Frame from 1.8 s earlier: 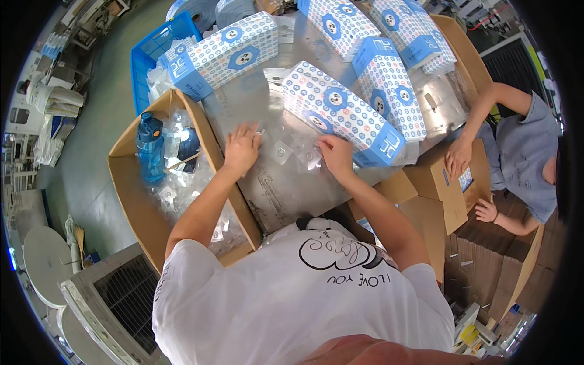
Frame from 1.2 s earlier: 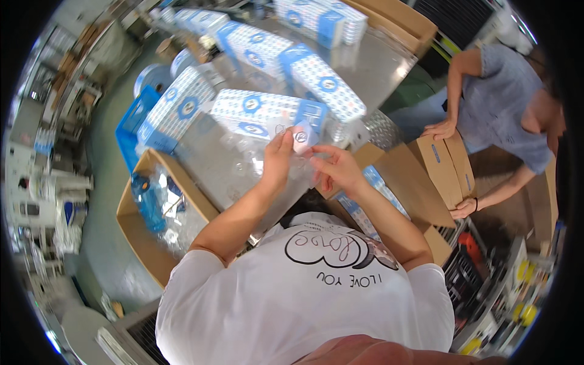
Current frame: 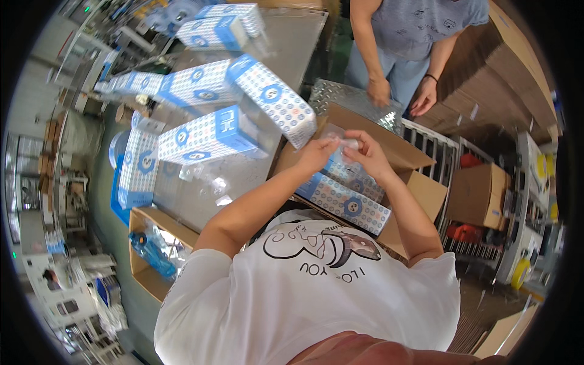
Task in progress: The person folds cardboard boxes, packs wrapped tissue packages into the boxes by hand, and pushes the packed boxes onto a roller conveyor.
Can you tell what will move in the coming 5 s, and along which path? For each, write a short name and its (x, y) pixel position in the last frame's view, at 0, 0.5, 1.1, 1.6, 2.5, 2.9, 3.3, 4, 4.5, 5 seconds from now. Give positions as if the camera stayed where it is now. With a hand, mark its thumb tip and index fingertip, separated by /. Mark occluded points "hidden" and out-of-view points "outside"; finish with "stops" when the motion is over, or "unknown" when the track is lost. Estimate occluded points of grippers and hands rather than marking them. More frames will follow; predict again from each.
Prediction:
brown cardboard box: (360, 182) (360, 182) (360, 182) (360, 182) (360, 182) (371, 170) (386, 167) (378, 177) (433, 179) (481, 191)
blue and white tissue pack: (272, 99) (279, 89) (305, 79) (444, 144) (367, 146) (382, 148) (382, 148) hidden hidden hidden
blue and white tissue pack: (196, 85) (196, 85) (246, 91) (305, 38) (356, 174) (374, 175) (374, 175) hidden hidden hidden
left hand: (334, 139)/(340, 144) (216, 195)/(213, 201) (226, 100)/(219, 77) (264, 39)/(278, 40) (343, 179)/(359, 163) (318, 132)/(311, 126) (369, 161)/(368, 140) (352, 144)/(343, 119) (411, 167)/(398, 143) (459, 182)/(448, 165)
right hand: (349, 149)/(347, 136) (272, 84)/(289, 56) (304, 68)/(310, 31) (447, 125)/(440, 107) (357, 154)/(350, 131) (437, 186)/(440, 193) (391, 192)/(414, 168) (406, 197)/(419, 183) (445, 171)/(457, 161) (458, 193)/(469, 186)

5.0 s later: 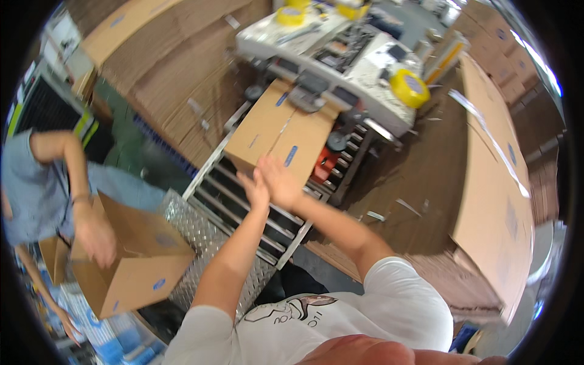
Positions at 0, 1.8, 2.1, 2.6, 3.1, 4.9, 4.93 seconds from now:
brown cardboard box: hidden outside outside (171, 352) (169, 328) (168, 314) (171, 312)
left hand: (257, 169)/(238, 172) (187, 294)/(191, 295) (213, 312)/(182, 294) (162, 346)/(155, 347) (141, 341)/(119, 349) (145, 333)/(156, 316) (144, 335)/(155, 318)
right hand: (265, 184)/(264, 162) outside/(454, 364) unknown

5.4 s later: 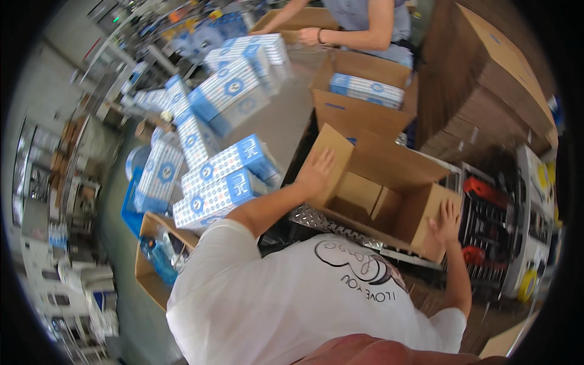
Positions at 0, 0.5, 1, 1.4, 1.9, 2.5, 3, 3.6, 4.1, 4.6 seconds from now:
brown cardboard box: (381, 193) (346, 186) (350, 193) stops
blue and white tissue pack: (214, 201) (214, 201) (225, 191) (268, 126) (281, 122) (340, 145) (335, 199) stops
blue and white tissue pack: (224, 166) (224, 166) (215, 153) (210, 155) (211, 160) (339, 212) (330, 217) stops
blue and white tissue pack: (193, 139) (193, 139) (182, 135) (224, 127) (236, 125) (236, 125) (236, 125) (236, 125) hidden hidden
small clear plastic packet: hidden hidden hidden hidden hidden hidden (241, 200) (234, 211) (232, 213) (264, 173)
small clear plastic packet: hidden hidden hidden hidden hidden hidden hidden hidden (299, 221) (343, 183)
left hand: (330, 180)/(337, 159) (272, 145)/(263, 135) (208, 159)/(188, 144) (218, 179)/(218, 149) (208, 165)/(208, 145) (335, 220)/(342, 198) (248, 201)/(244, 183) (239, 216)/(234, 198) (235, 212)/(229, 206) (272, 175)/(268, 175)
right hand: (429, 221)/(441, 201) (366, 205)/(369, 184) (250, 160)/(224, 158) (258, 135)/(255, 120) (271, 116)/(279, 88) (380, 162)/(368, 120) (342, 201)/(340, 196) (296, 235)/(292, 228) (298, 231)/(296, 228) (341, 180)/(338, 182)

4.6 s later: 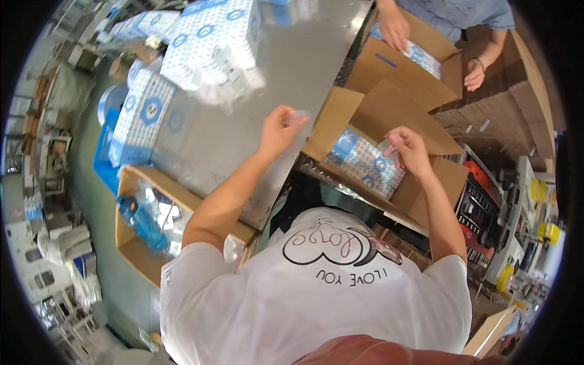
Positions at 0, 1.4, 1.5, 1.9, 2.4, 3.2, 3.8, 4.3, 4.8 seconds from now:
blue and white tissue pack: (228, 41) (228, 41) (234, 15) (260, 24) (277, 36) (379, 137) (371, 138) stops
blue and white tissue pack: hidden (221, 35) (221, 35) (246, 46) (286, 91) (369, 182) (358, 172) stops
blue and white tissue pack: hidden (211, 46) (211, 46) (211, 46) (211, 46) (211, 46) (247, 50) (304, 54) (451, 51)
blue and white tissue pack: hidden (188, 32) (188, 32) (188, 32) (188, 32) (188, 32) (216, 37) (276, 93) (263, 31)
left hand: (306, 121)/(299, 120) (355, 137)/(353, 134) (288, 73)/(279, 65) (272, 93)/(252, 70) (284, 99)/(293, 73) (356, 192)/(374, 167) (224, 54)/(203, 46) (281, 120)/(294, 81) (245, 50)/(252, 41)
right hand: (390, 143)/(385, 144) (305, 53)/(297, 45) (269, 25)/(266, 13) (276, 50)/(271, 34) (302, 47)/(291, 10) (380, 151)/(371, 129) (250, 44)/(251, 27) (288, 54)/(281, 22) (477, 64)/(469, 43)

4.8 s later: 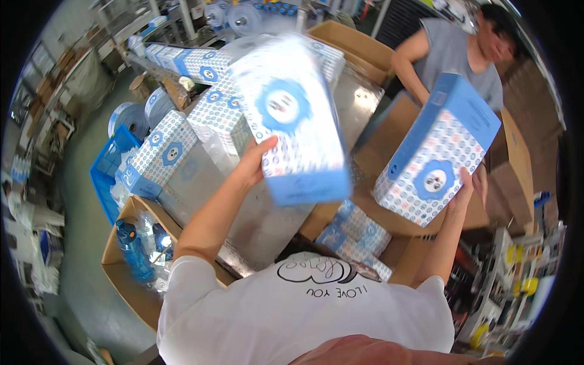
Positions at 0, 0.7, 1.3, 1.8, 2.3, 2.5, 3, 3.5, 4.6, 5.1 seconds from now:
brown cardboard box: (365, 237) (365, 237) (367, 237) (408, 240) (422, 249) (423, 245) (473, 256) (483, 275) (477, 293) hidden
brown cardboard box: hidden hidden hidden outside outside outside outside outside outside (467, 288)
blue and white tissue pack: (438, 153) (390, 208) (363, 214) hidden hidden hidden hidden hidden hidden hidden
blue and white tissue pack: (290, 119) (349, 239) (351, 234) hidden hidden hidden hidden hidden hidden hidden
left hand: (278, 138)/(282, 129) (342, 240)/(357, 228) (329, 185)/(337, 195) (367, 248)/(375, 225) (375, 221)/(378, 200) (370, 215)/(368, 194) (418, 236)/(412, 216) (435, 253)/(426, 238) (358, 253)/(359, 247) (410, 237)/(414, 226)
right hand: (457, 167)/(454, 147) (397, 234)/(410, 207) (413, 268)/(413, 270) (378, 268)/(388, 253) (414, 240)/(433, 223) (406, 257)/(419, 247) (444, 246)/(453, 241) (422, 265)/(422, 264) (451, 352)/(458, 352) unknown

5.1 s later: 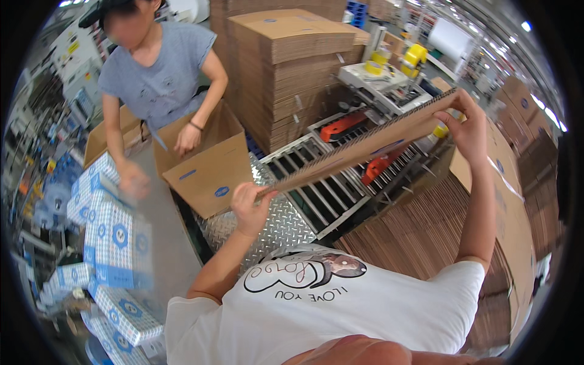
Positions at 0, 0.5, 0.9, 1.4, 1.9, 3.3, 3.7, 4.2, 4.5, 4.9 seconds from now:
brown cardboard box: (360, 148) (265, 192) (270, 164) (269, 185) (261, 190) (265, 202) (233, 234) (220, 232) stops
blue and white tissue pack: (128, 315) (128, 315) (128, 315) (128, 315) (128, 315) (128, 315) (135, 330) (144, 320) (147, 304) (216, 225)
blue and white tissue pack: hidden (106, 249) (106, 249) (106, 249) (106, 249) (106, 249) (106, 249) (98, 287) (118, 266) (89, 234)
left hand: (275, 193)/(265, 187) (199, 198)/(162, 205) (209, 188)/(184, 177) (250, 163)/(255, 172) (235, 191)/(223, 179) (250, 239)/(243, 246) (145, 327)/(116, 322) (163, 326)/(135, 309) (157, 309)/(144, 288) (217, 246)/(197, 221)
right hand: (436, 116)/(444, 97) (314, 154)/(328, 159) (319, 133)/(328, 129) (316, 196)/(303, 180) (292, 171)/(285, 153) (293, 189)/(292, 170) (230, 218)/(223, 207) (149, 264)/(125, 250) (150, 232)/(138, 195) (173, 196)/(133, 158)

